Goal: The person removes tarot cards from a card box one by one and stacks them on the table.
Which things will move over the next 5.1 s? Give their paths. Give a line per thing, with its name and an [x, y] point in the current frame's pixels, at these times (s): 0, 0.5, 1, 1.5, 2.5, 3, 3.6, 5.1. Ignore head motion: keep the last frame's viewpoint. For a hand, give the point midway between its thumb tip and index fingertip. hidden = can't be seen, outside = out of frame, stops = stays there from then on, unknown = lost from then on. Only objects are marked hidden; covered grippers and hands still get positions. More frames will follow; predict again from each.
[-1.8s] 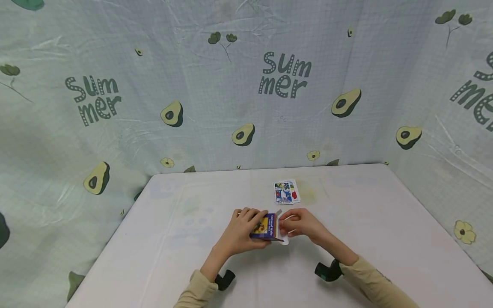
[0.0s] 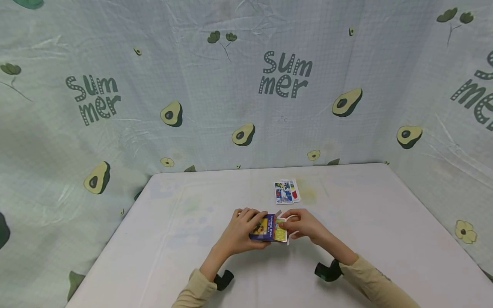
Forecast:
yellow and light blue illustrated tarot card: [280, 231] [281, 230] [282, 231] [287, 230] [297, 220] [299, 208] [299, 190] [290, 190]
right hand: [277, 221] [281, 220] [285, 220] [294, 219] [310, 213] [314, 207] [309, 199] [294, 194]

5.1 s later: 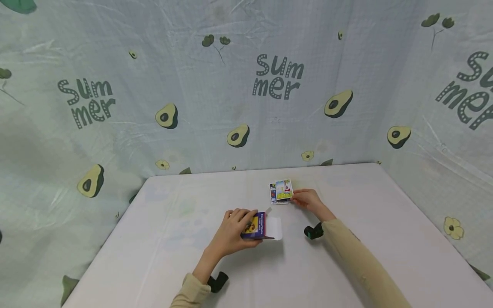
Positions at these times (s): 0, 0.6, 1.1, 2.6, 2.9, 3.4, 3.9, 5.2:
purple tarot card box: [256, 225] [256, 225] [257, 225] [252, 225] [252, 222] [249, 219] [246, 213] [255, 211]
left hand: [256, 227] [256, 227] [257, 227] [253, 226] [253, 223] [250, 221] [246, 214] [252, 212]
right hand: [289, 194] [291, 196] [291, 197] [294, 206] [297, 208] [301, 211] [303, 211] [302, 204]

